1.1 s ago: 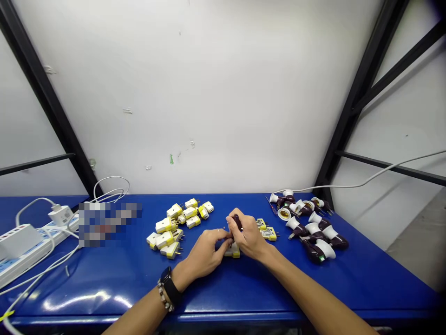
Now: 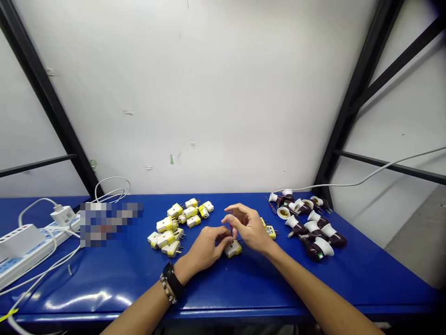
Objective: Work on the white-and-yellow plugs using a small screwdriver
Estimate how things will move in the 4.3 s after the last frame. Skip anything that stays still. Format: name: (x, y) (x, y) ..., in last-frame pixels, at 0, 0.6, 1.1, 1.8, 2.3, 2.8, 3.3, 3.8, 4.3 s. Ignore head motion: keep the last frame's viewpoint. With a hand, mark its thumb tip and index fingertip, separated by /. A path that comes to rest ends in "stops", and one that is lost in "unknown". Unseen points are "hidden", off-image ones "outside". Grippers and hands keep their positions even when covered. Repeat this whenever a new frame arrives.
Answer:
small purple-handled screwdriver: (234, 226) (232, 226) (235, 227) (237, 226) (239, 214) (240, 233) (246, 242) (266, 222) (259, 207)
white-and-yellow plug: (233, 249) (234, 250) (234, 253) (234, 257) (234, 255) (233, 257) (242, 258) (271, 247) (271, 246)
white plug cover: hidden hidden hidden hidden hidden hidden (236, 248) (241, 231) (241, 231)
left hand: (233, 237)/(234, 244) (235, 239)/(236, 242) (236, 241)/(237, 246) (238, 244)/(237, 250) (233, 238)/(236, 238) (224, 225)/(228, 221) (236, 254)/(235, 247) (227, 223)/(230, 213) (208, 215)/(206, 209)
right hand: (226, 215)/(224, 215) (229, 211)/(224, 220) (228, 215)/(223, 219) (224, 221)/(223, 222) (240, 199)/(238, 205) (233, 251)/(237, 241) (251, 269)/(251, 256) (265, 234)/(265, 228) (256, 206)/(253, 210)

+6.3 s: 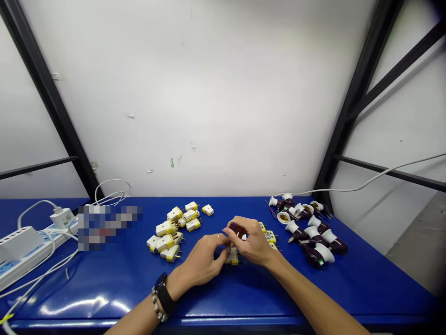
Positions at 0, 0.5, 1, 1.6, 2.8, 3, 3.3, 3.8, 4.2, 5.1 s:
small purple-handled screwdriver: (237, 232) (238, 229) (237, 229) (234, 231) (235, 227) (237, 220) (245, 213) (237, 246) (268, 218) (259, 208)
white-and-yellow plug: (232, 257) (230, 258) (230, 257) (231, 257) (229, 256) (229, 256) (229, 256) (231, 255) (261, 228) (266, 231)
white plug cover: hidden hidden hidden hidden hidden hidden hidden hidden (241, 233) (244, 249)
left hand: (227, 250)/(235, 251) (230, 244)/(232, 251) (229, 245)/(231, 252) (232, 246)/(234, 249) (231, 260)/(233, 246) (226, 245)/(230, 246) (222, 233)/(224, 229) (231, 259)/(230, 251) (237, 238)/(239, 228) (170, 262)/(179, 247)
right hand: (225, 229)/(228, 236) (224, 230)/(224, 226) (226, 225)/(223, 227) (231, 217)/(222, 225) (231, 215)/(232, 225) (241, 207)/(239, 216) (238, 213)/(242, 222) (236, 270)/(241, 256) (266, 237)/(268, 225) (251, 205)/(250, 210)

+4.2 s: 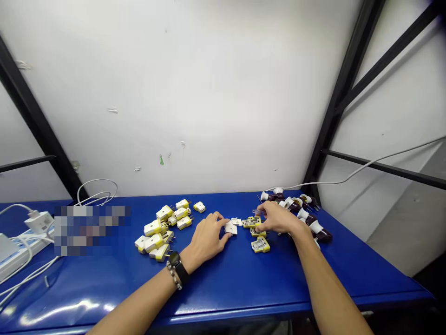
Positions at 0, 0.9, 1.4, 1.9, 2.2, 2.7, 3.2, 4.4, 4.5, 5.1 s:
small purple-handled screwdriver: (259, 212) (250, 203) (248, 203) (221, 230) (218, 233) (215, 234) (210, 236) (215, 234) stops
white-and-yellow plug: (162, 252) (162, 252) (179, 266) (210, 260) stops
white plug cover: (231, 228) (233, 246) stops
left hand: (229, 233)/(231, 223) (161, 261)/(170, 245) (181, 272)/(187, 257) (207, 265)/(213, 254) (207, 265)/(214, 255) (209, 249)/(214, 256) (210, 250)/(215, 257) (212, 245)/(213, 250) stops
right hand: (257, 230)/(259, 219) (242, 200)/(241, 205) (239, 200)/(236, 204) (211, 229)/(213, 232) (208, 231)/(211, 236) (200, 237)/(202, 236) (205, 225)/(198, 230) (204, 228)/(200, 223) (205, 225)/(202, 223) (204, 228)/(200, 227)

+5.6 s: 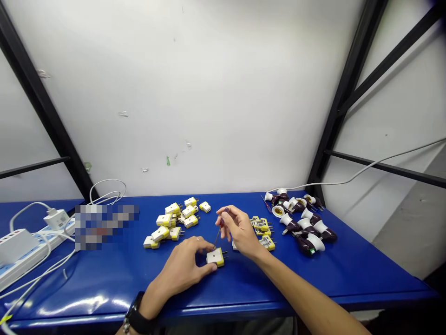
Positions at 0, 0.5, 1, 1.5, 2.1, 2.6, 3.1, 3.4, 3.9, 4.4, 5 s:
small purple-handled screwdriver: (222, 224) (226, 229) (224, 249) (227, 246) (267, 210) (267, 200) (272, 193) (271, 194) (237, 212) (229, 224) (229, 225)
white-and-yellow plug: (215, 258) (214, 259) (215, 261) (218, 259) (259, 219) (258, 217) (258, 217) (258, 217) hidden hidden hidden
white-and-yellow plug: (164, 221) (164, 221) (164, 221) (164, 221) (164, 221) (164, 221) (166, 219) (165, 219) (219, 246) (223, 247) (224, 249)
white plug cover: hidden hidden (212, 252) (218, 224) (232, 222) (232, 222) (232, 222) (232, 222) hidden hidden hidden
left hand: (214, 264)/(215, 252) (213, 263)/(214, 250) (212, 255)/(213, 251) (218, 217)/(215, 229) (227, 215)/(229, 214) (238, 239)/(241, 232) (179, 220)/(178, 208) (163, 223)/(165, 214) (217, 247)/(220, 240) (220, 251)/(223, 243) (222, 239)/(229, 244)
right hand: (221, 211)/(217, 215) (215, 235)/(217, 236) (218, 274)/(224, 259) (221, 273)/(227, 259) (260, 219)/(266, 214) (258, 197)/(260, 203) (265, 186)/(259, 191) (264, 186)/(257, 188) (233, 208)/(228, 205) (222, 221)/(217, 218) (225, 216)/(222, 220)

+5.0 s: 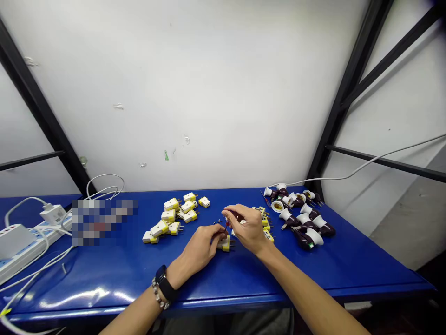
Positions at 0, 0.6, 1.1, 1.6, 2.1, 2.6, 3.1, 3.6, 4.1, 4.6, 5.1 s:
small purple-handled screwdriver: (229, 220) (225, 219) (223, 219) (227, 217) (226, 216) (228, 212) (246, 199) (241, 213) (232, 236) (263, 228) (261, 215)
white-and-yellow plug: (224, 244) (223, 243) (223, 242) (224, 243) (224, 243) (223, 242) (223, 243) (223, 243) (223, 245) (254, 232) (255, 231)
white plug cover: hidden hidden hidden hidden hidden hidden (216, 226) (230, 216) (234, 216) stops
left hand: (222, 234)/(228, 238) (224, 233)/(225, 238) (224, 232)/(228, 234) (225, 230)/(227, 232) (227, 238)/(223, 228) (222, 247)/(223, 233) (221, 219)/(216, 231) (229, 208)/(230, 213) (209, 206)/(211, 204) (176, 231)/(180, 224) (164, 234)/(168, 220)
right hand: (225, 211)/(221, 215) (223, 209)/(218, 212) (221, 209)/(213, 213) (219, 210)/(213, 203) (219, 211)/(214, 208) (226, 203)/(221, 203) (245, 190)/(240, 191) (228, 217)/(236, 220) (227, 256)/(235, 244) (260, 237)/(264, 230) (253, 210)/(247, 211)

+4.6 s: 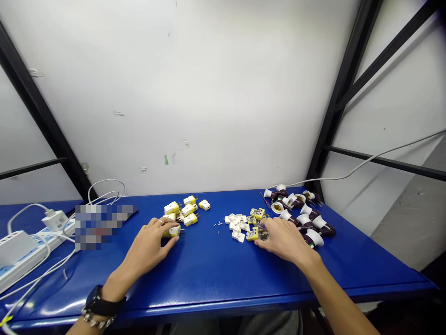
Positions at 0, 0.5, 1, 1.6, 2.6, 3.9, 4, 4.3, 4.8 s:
small purple-handled screwdriver: (263, 230) (260, 217) (226, 221) (225, 225) (222, 225) (234, 212) (233, 216) (230, 217) (222, 227)
white-and-yellow plug: (158, 234) (157, 235) (220, 246) (218, 250) (219, 251) (218, 253) (220, 251) stops
left hand: (176, 234)/(180, 227) (164, 238)/(168, 223) (219, 252)/(222, 238) (219, 239)/(224, 245) (223, 238)/(224, 237) (216, 255)/(220, 245) (217, 254)/(220, 240) (217, 251)/(221, 241) (219, 248)/(223, 241)
right hand: (260, 238)/(264, 232) (251, 211)/(247, 213) (218, 217)/(219, 221) (212, 221)/(215, 222) (215, 214)/(210, 215) (237, 197)/(233, 199) (231, 203)/(227, 205) (221, 213)/(221, 221) (217, 219)/(215, 224)

